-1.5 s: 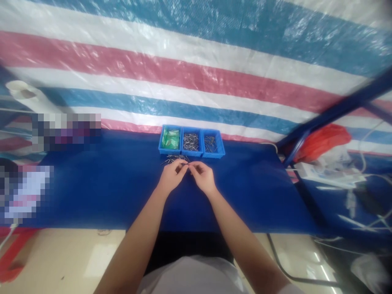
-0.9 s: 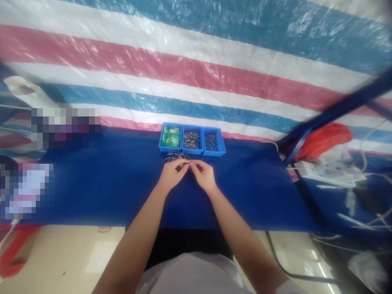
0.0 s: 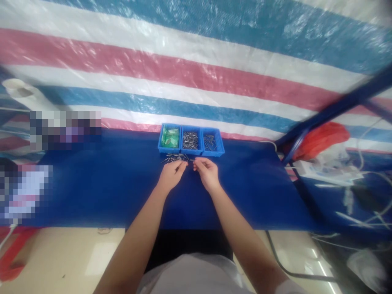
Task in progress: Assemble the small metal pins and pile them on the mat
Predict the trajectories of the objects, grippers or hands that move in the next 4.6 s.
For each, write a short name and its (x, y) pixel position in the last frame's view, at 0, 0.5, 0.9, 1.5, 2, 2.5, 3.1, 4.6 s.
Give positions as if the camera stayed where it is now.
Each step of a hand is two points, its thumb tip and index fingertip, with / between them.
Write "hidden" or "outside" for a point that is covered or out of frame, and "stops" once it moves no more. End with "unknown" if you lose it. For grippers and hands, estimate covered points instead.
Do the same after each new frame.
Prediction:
right hand: (195, 160)/(195, 159) (195, 162)/(192, 159) (190, 168)/(184, 167) (192, 168)/(188, 163) (191, 166)/(192, 162) (189, 167)/(188, 163) (188, 167)/(187, 166) (189, 165)/(191, 165)

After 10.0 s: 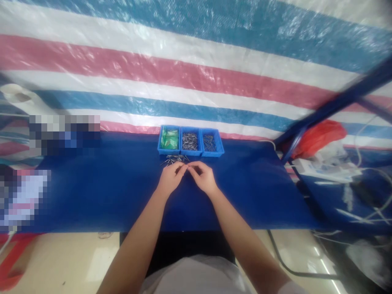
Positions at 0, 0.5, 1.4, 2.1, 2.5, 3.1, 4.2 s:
small metal pin: (187, 165) (189, 164) (187, 166) (198, 157) hidden hidden hidden
left hand: (186, 166)/(186, 169) (188, 171)/(189, 167) (185, 167)/(185, 171) (183, 164)/(185, 168) (183, 164)/(185, 168) (174, 159)/(176, 163) (175, 159)/(178, 163)
right hand: (188, 167)/(187, 165) (189, 166)/(190, 163) (189, 167)/(189, 164) (201, 158)/(200, 158) (202, 157)/(202, 152) (186, 171)/(180, 163) (192, 167)/(185, 166)

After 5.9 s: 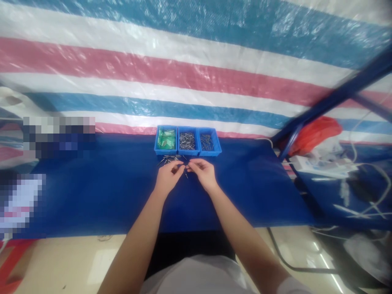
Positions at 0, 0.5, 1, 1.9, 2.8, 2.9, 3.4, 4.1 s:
left hand: (183, 167)/(183, 164) (183, 167)/(184, 165) (181, 164)/(181, 167) (182, 165)/(181, 168) (181, 165)/(182, 166) (181, 165)/(181, 169) (181, 165)/(182, 168) (182, 165)/(182, 172)

